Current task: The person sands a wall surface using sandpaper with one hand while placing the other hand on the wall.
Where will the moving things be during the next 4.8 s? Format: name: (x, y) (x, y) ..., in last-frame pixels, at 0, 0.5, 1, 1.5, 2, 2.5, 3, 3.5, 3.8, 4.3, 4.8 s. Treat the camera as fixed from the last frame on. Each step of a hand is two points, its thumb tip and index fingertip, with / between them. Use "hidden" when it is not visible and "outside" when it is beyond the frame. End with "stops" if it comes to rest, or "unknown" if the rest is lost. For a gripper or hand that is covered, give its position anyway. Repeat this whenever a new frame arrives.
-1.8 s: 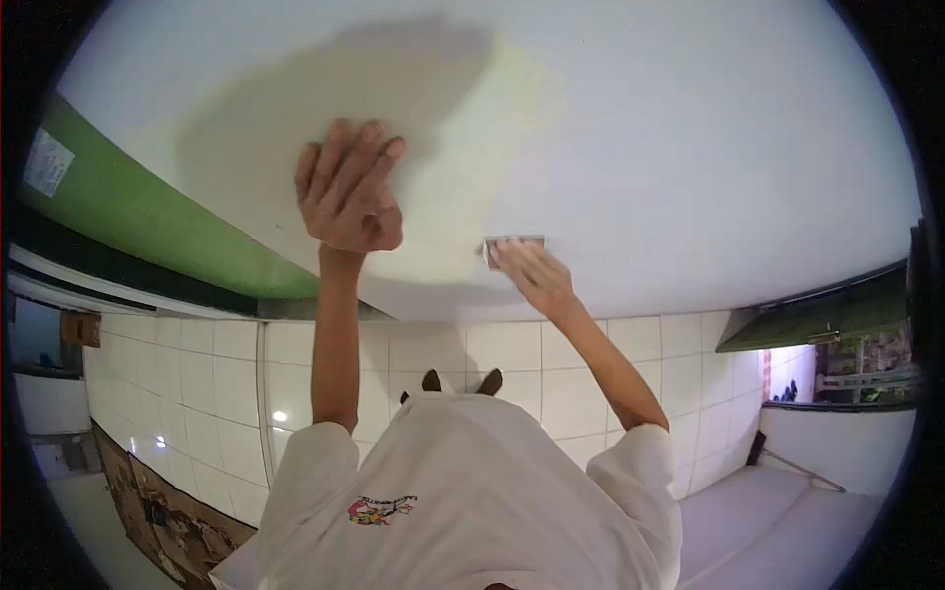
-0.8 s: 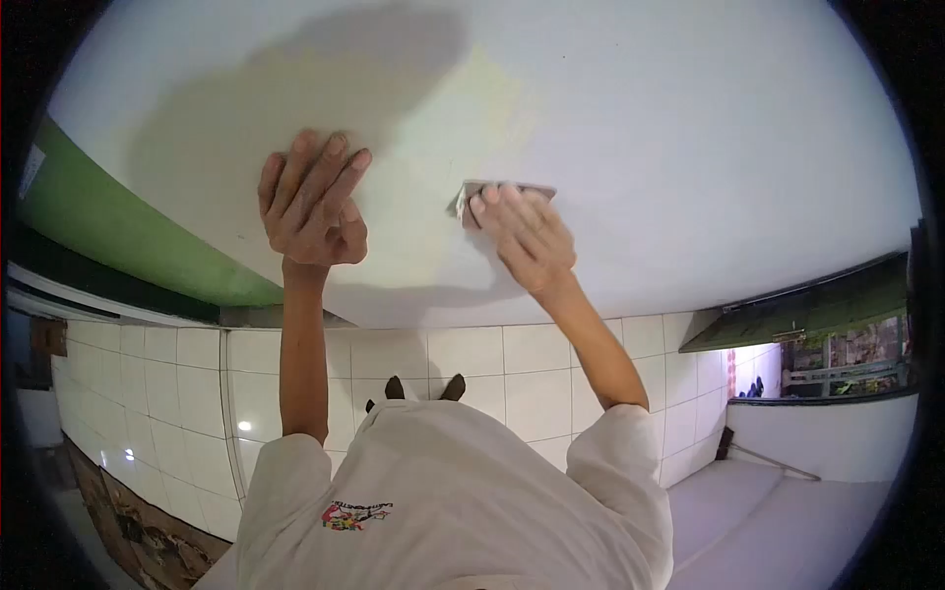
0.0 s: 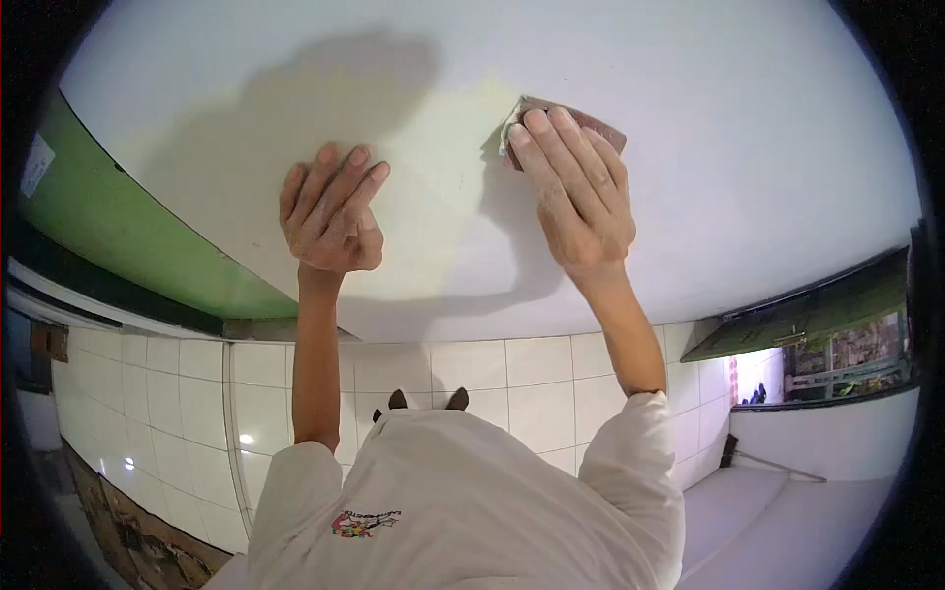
sheet of sandpaper: (561, 137) (505, 248) (590, 169) (578, 133) (515, 185) (536, 141) (521, 157) (522, 157) (505, 181) (568, 113) (538, 235)
left hand: (349, 203)/(382, 164) (361, 207)/(394, 170) (344, 201)/(374, 159) (357, 197)/(385, 156) (355, 199)/(385, 158) (353, 203)/(384, 163) (361, 196)/(393, 158) (360, 192)/(390, 150) (359, 195)/(391, 155) (359, 194)/(388, 154) (371, 193)/(393, 149)
right hand: (533, 162)/(520, 131) (510, 264)/(483, 247) (597, 178)/(614, 171) (575, 142)/(589, 154) (512, 202)/(525, 216) (531, 158)/(543, 175) (524, 164)/(540, 195) (524, 172)/(538, 192) (511, 193)/(525, 208) (570, 122)/(588, 163) (546, 234)/(541, 230)

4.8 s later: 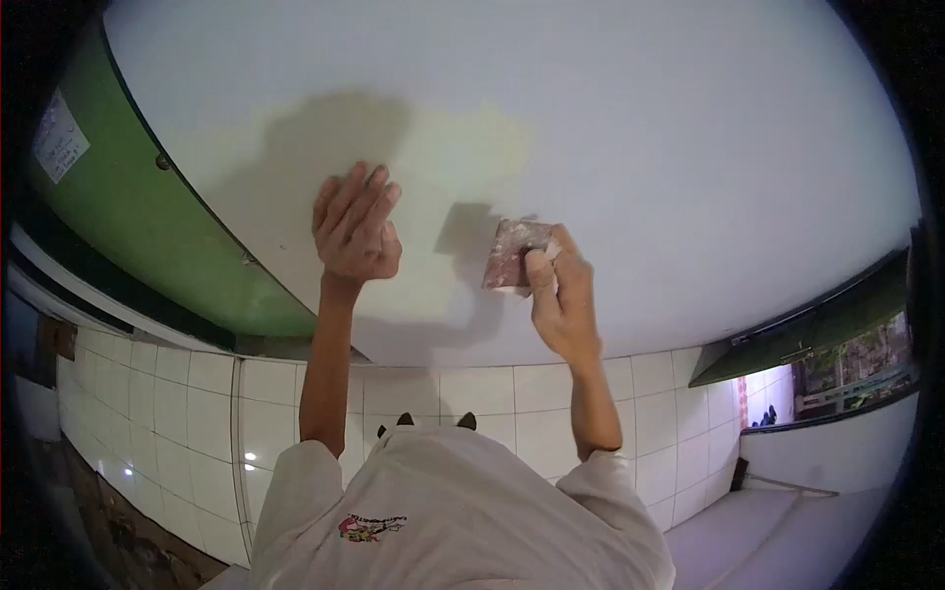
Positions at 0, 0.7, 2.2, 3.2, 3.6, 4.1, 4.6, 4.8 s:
sheet of sandpaper: (518, 257) (455, 310) (506, 212) (536, 172) (484, 252) (535, 286) (477, 234) (469, 282)
left hand: (375, 220)/(393, 183) (465, 344)/(469, 276) (353, 251)/(308, 213) (353, 251)/(323, 212) (358, 245)/(327, 206) (357, 241)/(327, 205) stops
right hand: (523, 255)/(521, 253) (491, 313)/(486, 330) (488, 221)/(484, 187) (542, 208)/(514, 144) (477, 263)/(464, 239) (518, 310)/(518, 281) (470, 245)/(455, 219) (467, 292)/(454, 269)

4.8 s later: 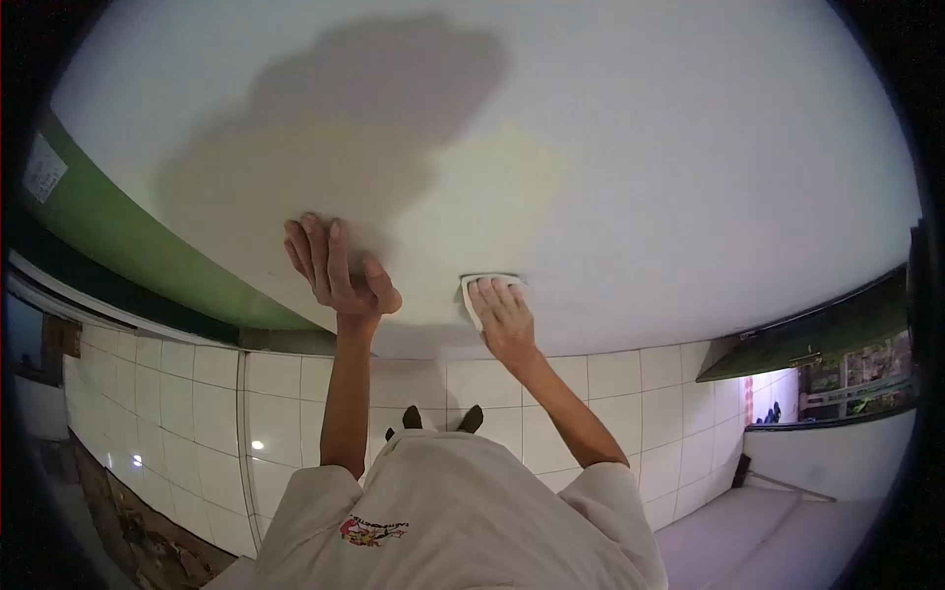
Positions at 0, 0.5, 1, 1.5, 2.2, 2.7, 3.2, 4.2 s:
sheet of sandpaper: (490, 298) (665, 338) (514, 271) (535, 333) (503, 276) (534, 351) (548, 204) (572, 205)
right hand: (488, 309)/(474, 284) (607, 361)/(660, 328) (505, 285)/(489, 254) (516, 370)/(520, 327) (481, 301)/(487, 261) (520, 371)/(530, 336) (530, 237)/(524, 184) (567, 251)/(559, 190)

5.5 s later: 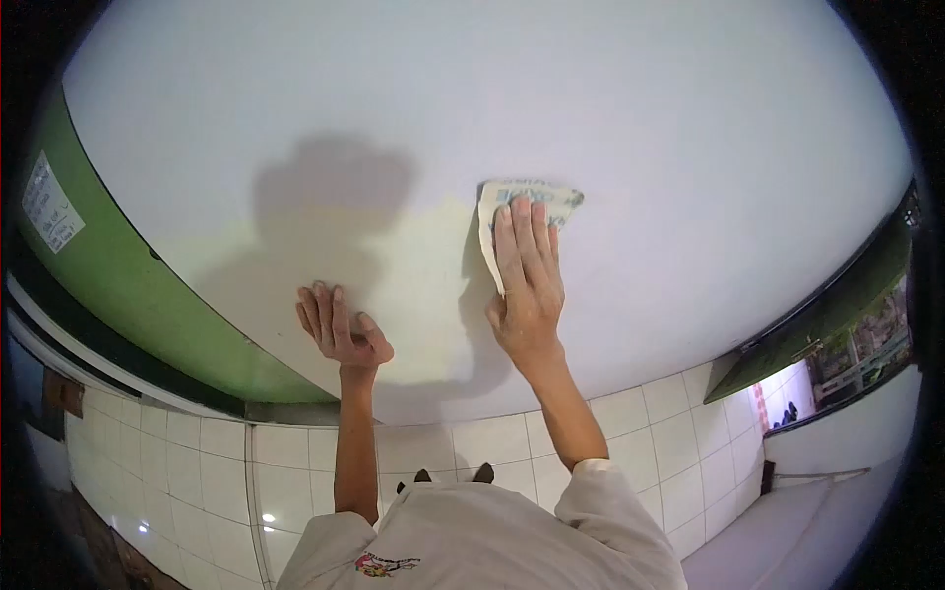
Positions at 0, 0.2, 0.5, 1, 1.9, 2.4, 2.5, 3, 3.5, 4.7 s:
sheet of sandpaper: (521, 226) (509, 284) (486, 354) (580, 316) (485, 380) (545, 210) (536, 227) (476, 375) (495, 251) (476, 289)
right hand: (511, 269)/(504, 210) (495, 316)/(493, 274) (480, 376)/(475, 344) (563, 347)/(577, 296) (488, 413)/(480, 381) (527, 257)/(524, 195) (520, 261)/(517, 209) (486, 392)/(470, 370) (479, 292)/(478, 241) (470, 316)/(459, 277)

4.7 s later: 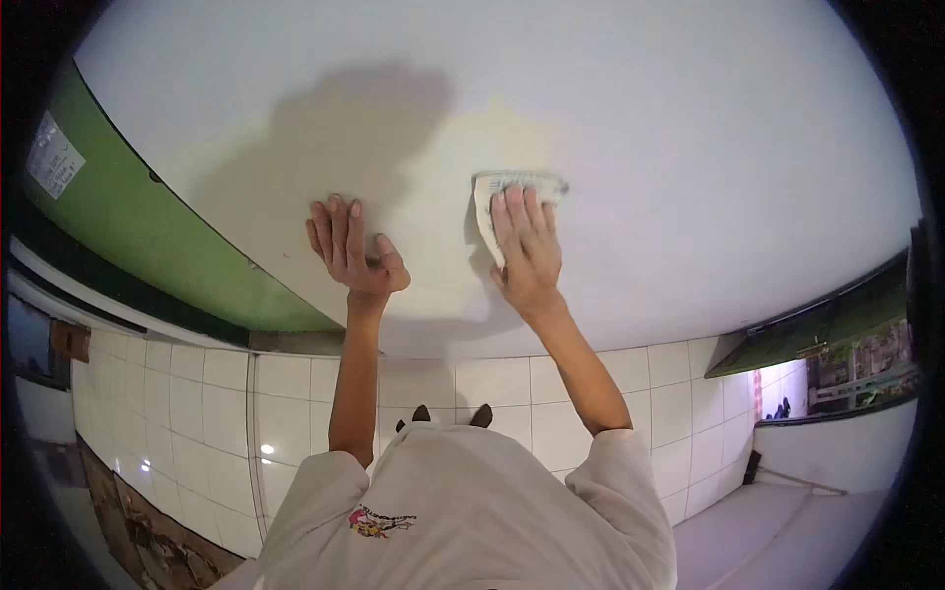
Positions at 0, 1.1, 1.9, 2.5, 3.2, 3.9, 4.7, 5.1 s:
sheet of sandpaper: (512, 211) (513, 211) (490, 321) (487, 257) (553, 287) (487, 297) (570, 152) (513, 283)
left hand: (380, 236)/(350, 199) (384, 238)/(356, 200) (395, 220)/(367, 185) (391, 226)/(362, 189) (394, 231)/(365, 189) (398, 233)/(374, 193) (390, 230)/(363, 194) (395, 237)/(370, 199)
right hand: (501, 240)/(496, 195) (515, 247)/(509, 205) (498, 348)/(482, 322) (488, 271)/(478, 245) (530, 310)/(543, 275) (493, 312)/(480, 291) (567, 193)/(555, 135) (514, 294)/(503, 272)

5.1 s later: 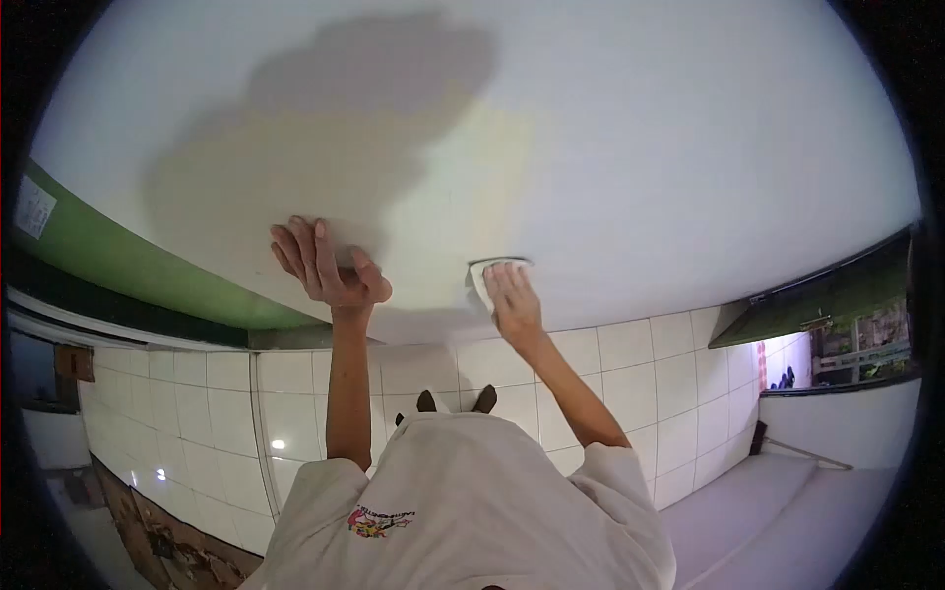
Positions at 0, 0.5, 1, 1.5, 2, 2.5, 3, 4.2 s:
sheet of sandpaper: (499, 282) (585, 296) (523, 232) (512, 312) (529, 185) (475, 307) (625, 174) (613, 216)
right hand: (501, 292)/(487, 271) (569, 311)/(584, 275) (508, 260)/(503, 218) (514, 340)/(507, 310) (497, 215)/(507, 171) (485, 328)/(469, 303) (591, 229)/(611, 151) (580, 259)/(591, 188)

